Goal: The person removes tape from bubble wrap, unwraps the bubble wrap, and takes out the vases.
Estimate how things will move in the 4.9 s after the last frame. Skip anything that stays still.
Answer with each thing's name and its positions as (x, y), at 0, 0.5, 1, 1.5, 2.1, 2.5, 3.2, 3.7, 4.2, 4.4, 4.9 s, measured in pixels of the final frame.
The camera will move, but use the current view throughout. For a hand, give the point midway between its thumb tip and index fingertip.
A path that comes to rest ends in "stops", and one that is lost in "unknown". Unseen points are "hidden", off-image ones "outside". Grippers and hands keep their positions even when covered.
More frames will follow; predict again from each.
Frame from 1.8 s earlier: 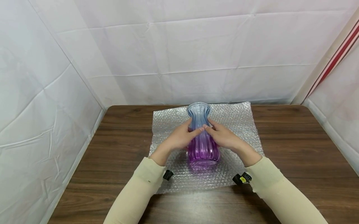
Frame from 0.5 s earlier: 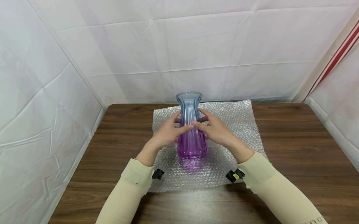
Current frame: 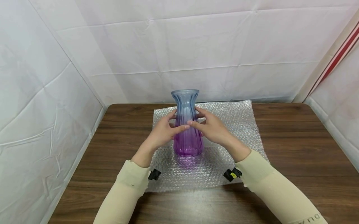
blue and purple glass vase: (187, 124) (183, 122) (179, 120) (175, 117) (170, 115) (167, 114) (163, 111) (158, 110) (153, 110) (151, 109) (147, 108)
left hand: (185, 116) (181, 116) (176, 115) (172, 115) (168, 113) (165, 113) (160, 111) (156, 110) (152, 109) (149, 109) (146, 108)
right hand: (192, 113) (187, 113) (184, 112) (181, 111) (177, 109) (174, 108) (170, 105) (166, 104) (161, 103) (159, 103) (156, 102)

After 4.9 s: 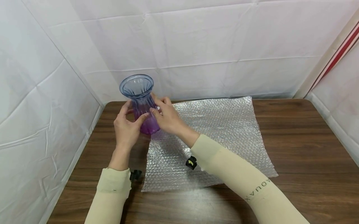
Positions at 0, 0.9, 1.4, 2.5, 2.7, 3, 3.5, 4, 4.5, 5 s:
blue and purple glass vase: (144, 106) (136, 106) (132, 107) (129, 109) (128, 108) (128, 108) (127, 107) (127, 106) stops
left hand: (144, 106) (135, 105) (131, 106) (128, 107) (127, 107) (127, 107) (126, 107) (126, 106) stops
right hand: (153, 100) (147, 101) (142, 102) (138, 105) stops

